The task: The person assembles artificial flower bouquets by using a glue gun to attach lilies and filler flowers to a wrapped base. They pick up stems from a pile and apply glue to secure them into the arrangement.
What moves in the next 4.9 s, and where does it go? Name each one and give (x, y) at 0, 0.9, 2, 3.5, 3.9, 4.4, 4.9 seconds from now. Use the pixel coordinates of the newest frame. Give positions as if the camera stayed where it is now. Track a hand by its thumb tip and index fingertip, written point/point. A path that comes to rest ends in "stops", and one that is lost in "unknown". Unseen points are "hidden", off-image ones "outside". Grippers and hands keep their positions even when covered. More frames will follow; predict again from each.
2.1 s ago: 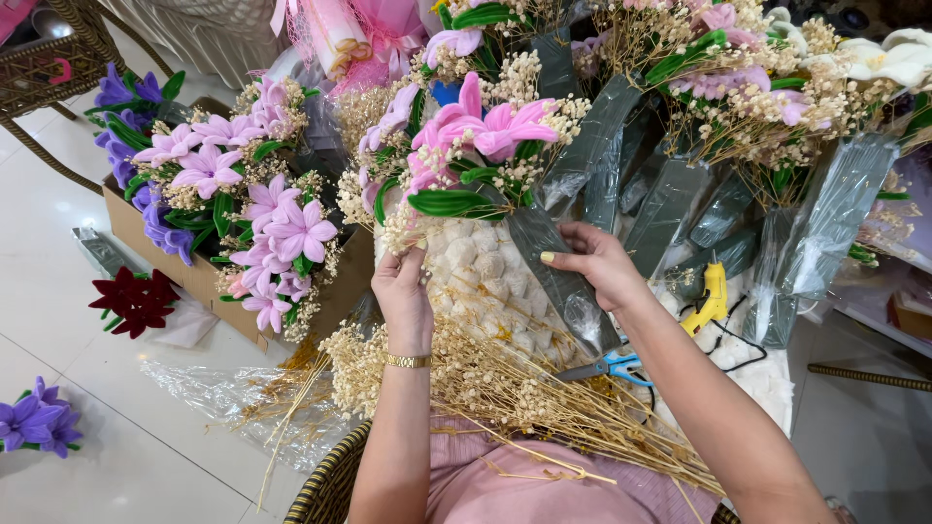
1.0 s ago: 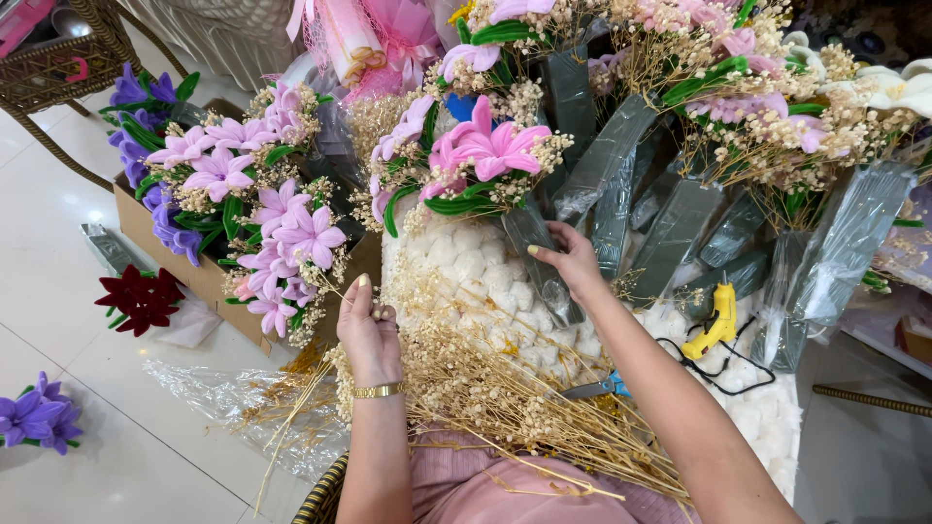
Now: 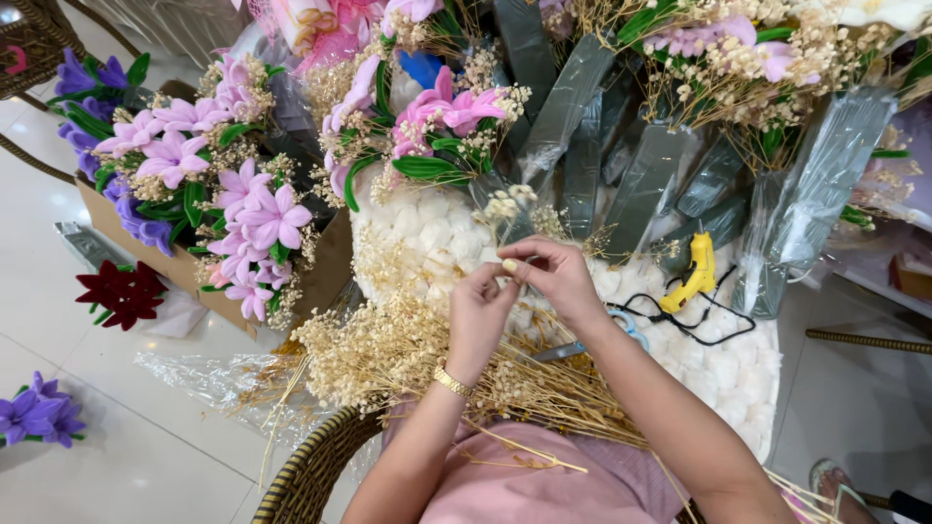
small dried flower sprig: (505, 210) (555, 224) (510, 330) (606, 230) (589, 230) (553, 230) (489, 251)
large bundle of dried filler flowers: (437, 364) (437, 364) (484, 373) (465, 374) (465, 377) (466, 404) (443, 381)
left hand: (521, 287)/(523, 281) (523, 304)/(526, 290) (500, 400)/(475, 331) (502, 326)/(491, 291) (505, 346)/(489, 321) (503, 399)/(491, 372) (468, 367)/(459, 309)
right hand: (502, 263)/(499, 251) (534, 271)/(538, 264) (565, 337)/(551, 333) (638, 298)/(634, 291) (630, 289)/(629, 282) (596, 292)/(593, 284) (520, 322)/(519, 304)

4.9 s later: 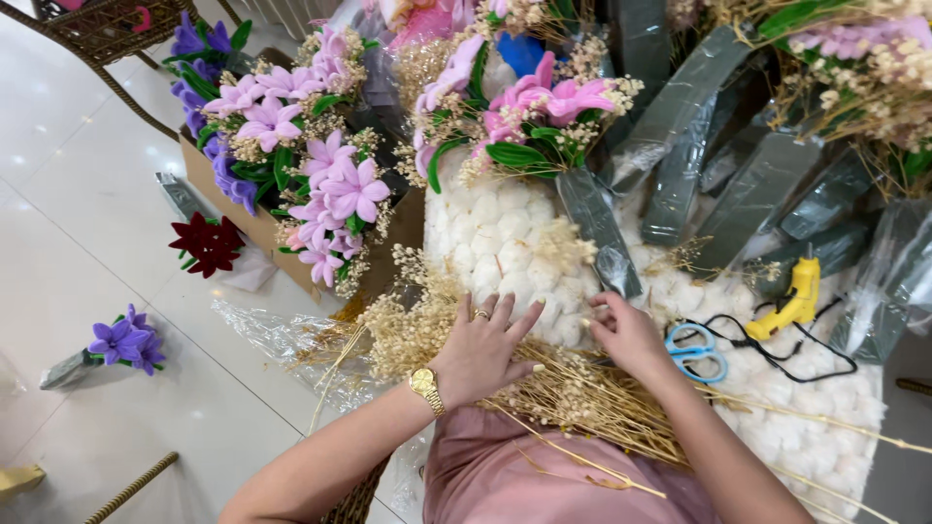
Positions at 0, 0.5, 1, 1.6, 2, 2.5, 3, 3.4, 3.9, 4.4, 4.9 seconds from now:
small dried flower sprig: (565, 249) (570, 246) (570, 246) (570, 246) (575, 247) (545, 256) (543, 234) (534, 236) (533, 261) stops
left hand: (542, 365)/(539, 305) (528, 358)/(524, 289) (526, 365)/(526, 304) (523, 371)/(519, 324) (524, 364)/(520, 321) (523, 370)/(520, 329) (515, 385)/(511, 348) (476, 322)/(478, 280) (501, 298)/(509, 270) (575, 189)/(553, 188) (588, 185)/(577, 190)
right hand: (590, 326)/(590, 307) (601, 306)/(596, 278) (601, 302)/(596, 288) (538, 314)/(530, 310) (580, 305)/(581, 288) (589, 306)/(588, 297) (560, 291)/(558, 279) (558, 289)/(556, 275) (574, 311)/(572, 297) (788, 312)/(781, 306) (779, 315)/(770, 319)

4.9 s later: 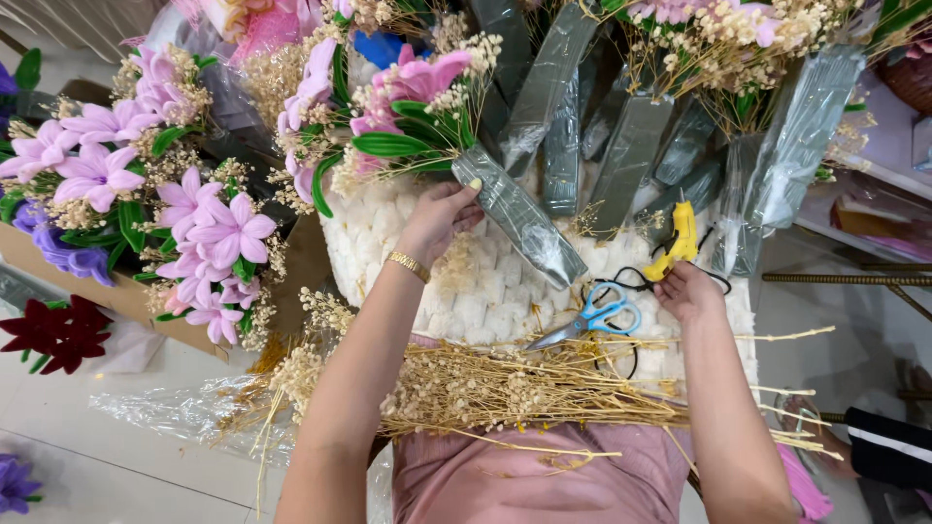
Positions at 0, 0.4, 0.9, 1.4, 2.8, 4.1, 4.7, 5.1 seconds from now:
pink lily bouquet with wrapped base: (466, 156) (470, 161) (440, 159) (434, 188) (528, 173) (463, 202) (460, 237) (455, 222)
yellow glue gun: (680, 242) (708, 233) (683, 222) (616, 222) (621, 233) (620, 220) (649, 220) (640, 214)
left hand: (483, 181)/(474, 186) (480, 200)/(465, 192) (450, 200)/(434, 198) (430, 239)/(421, 219) (560, 247)/(505, 215) (474, 263)/(445, 229) (492, 270)/(469, 249) (485, 256)/(458, 233)
right hand: (673, 257)/(667, 262) (703, 268)/(693, 264) (674, 302)/(657, 246) (623, 280)/(586, 238) (610, 255)/(607, 239) (620, 288)/(593, 233) (639, 284)/(629, 228) (636, 264)/(621, 222)

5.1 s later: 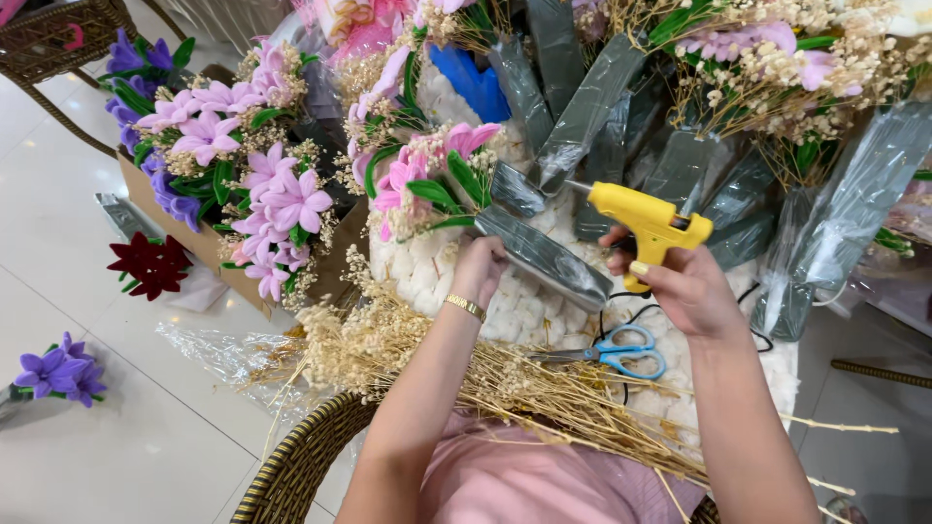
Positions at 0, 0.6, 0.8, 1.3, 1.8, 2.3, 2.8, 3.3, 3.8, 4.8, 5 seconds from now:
yellow glue gun: (647, 226) (625, 225) (604, 224) (569, 229) (540, 213) (536, 209) (540, 205) (546, 208) (553, 208) (541, 208) (561, 217)
translucent glue stick: hidden hidden hidden hidden (659, 265) (667, 294) (675, 304) (627, 266) (640, 292) (639, 270) (659, 289)
left hand: (505, 254)/(486, 231) (467, 300)/(478, 301) (560, 290)/(555, 236) (575, 281)/(547, 227) (557, 263)/(527, 224) (554, 258)/(522, 221) (558, 258)/(527, 216) (568, 259)/(533, 212) (562, 262)/(531, 212) (561, 260)/(519, 225) (565, 274)/(535, 249)
right hand: (633, 272)/(625, 230) (618, 270)/(611, 230) (589, 262)/(583, 227) (575, 306)/(578, 263) (666, 286)/(659, 296) (658, 339)/(661, 355) (677, 347)/(673, 334) (657, 305)/(658, 286) (676, 318)/(650, 310) (595, 287)/(590, 255) (557, 270)/(556, 240)

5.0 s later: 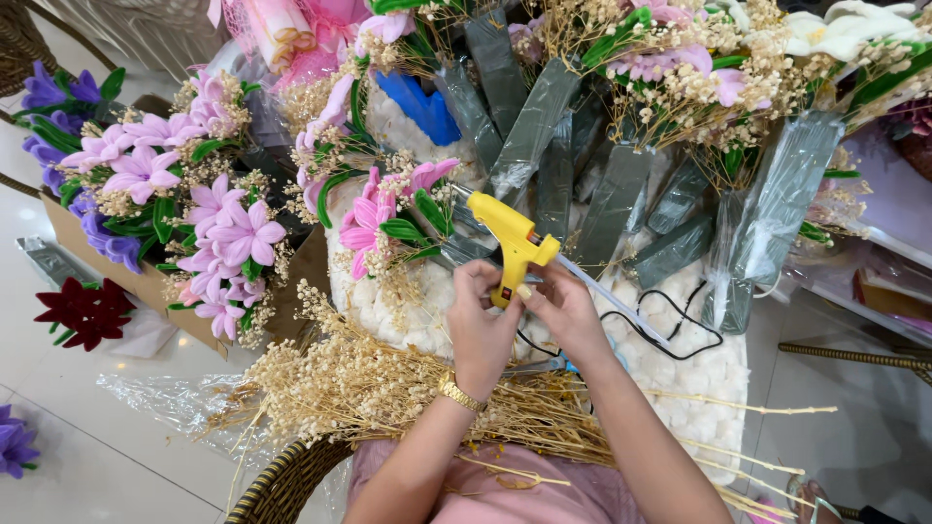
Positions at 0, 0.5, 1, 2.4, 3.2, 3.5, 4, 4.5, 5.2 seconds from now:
small dried flower sprig: (400, 290) (400, 290) hidden hidden hidden (397, 287) (390, 320) stops
yellow glue gun: (513, 237) (533, 231) (546, 259) (495, 246) (486, 247) stops
translucent glue stick: (610, 300) (632, 255) (634, 277) (598, 238) (585, 243) (583, 240) (585, 229) stops
left hand: (522, 292)/(489, 270) (507, 298)/(494, 279) (464, 243)/(469, 235) (401, 288)/(414, 295) (396, 300)/(400, 283) (418, 337)/(437, 326) (419, 375)/(436, 346) (488, 327)/(496, 302) (491, 267)/(485, 276)
right hand: (513, 289)/(510, 259) (534, 266)/(510, 258) (552, 294)/(524, 275) (492, 266)/(493, 269) (483, 266)/(487, 269) (480, 266)/(486, 274) (483, 259)/(490, 278) (483, 258)/(494, 279) (486, 254)/(504, 276)

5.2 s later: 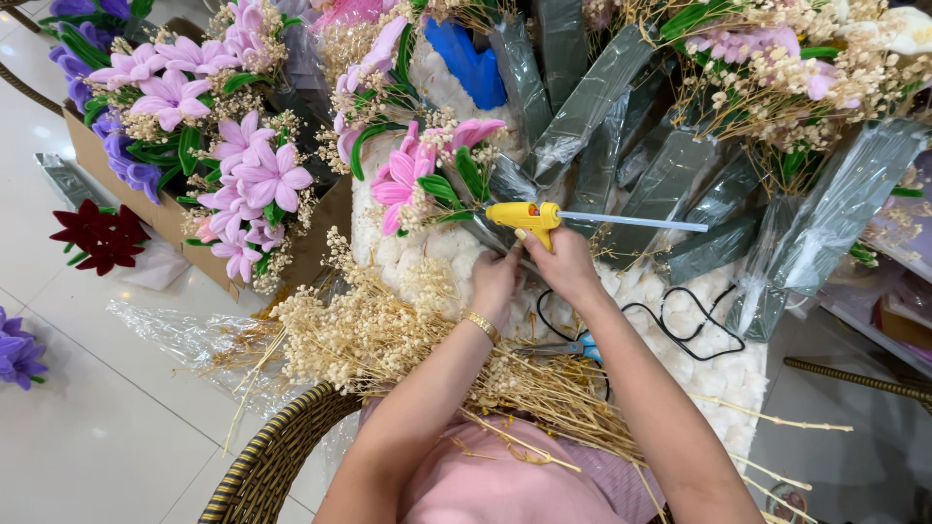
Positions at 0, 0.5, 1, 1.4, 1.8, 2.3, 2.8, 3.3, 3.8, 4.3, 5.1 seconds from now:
pink lily bouquet with wrapped base: (478, 214) (456, 174) (462, 155) (496, 169) (493, 161) (492, 164) (491, 165) (503, 178) stops
yellow glue gun: (526, 218) (574, 213) (582, 200) (583, 196) (587, 199) (586, 199) (586, 204) (587, 211) (572, 221) stops
translucent glue stick: (633, 221) (702, 227) (719, 220) (714, 232) (720, 247) (720, 246) (725, 252) (734, 259) (722, 281) (717, 303) (719, 298)
left hand: (522, 245)/(512, 253) (503, 225)/(483, 231) (477, 226)/(455, 226) (513, 241)/(474, 220) (518, 246)/(468, 209) (520, 252)/(470, 213) (523, 258)/(472, 219) (509, 261)/(481, 223) (484, 267)/(476, 229) (490, 269)/(482, 225) (493, 275)/(479, 229)
right hand: (522, 230)/(537, 255) (569, 221)/(560, 261) (571, 210)/(564, 253) (575, 199)/(565, 247) (582, 209)/(575, 251) (577, 211)/(574, 255) (578, 221)/(577, 265) (582, 227)/(582, 260) (569, 243)/(566, 257) (562, 251)/(562, 238) (562, 242)/(559, 239)

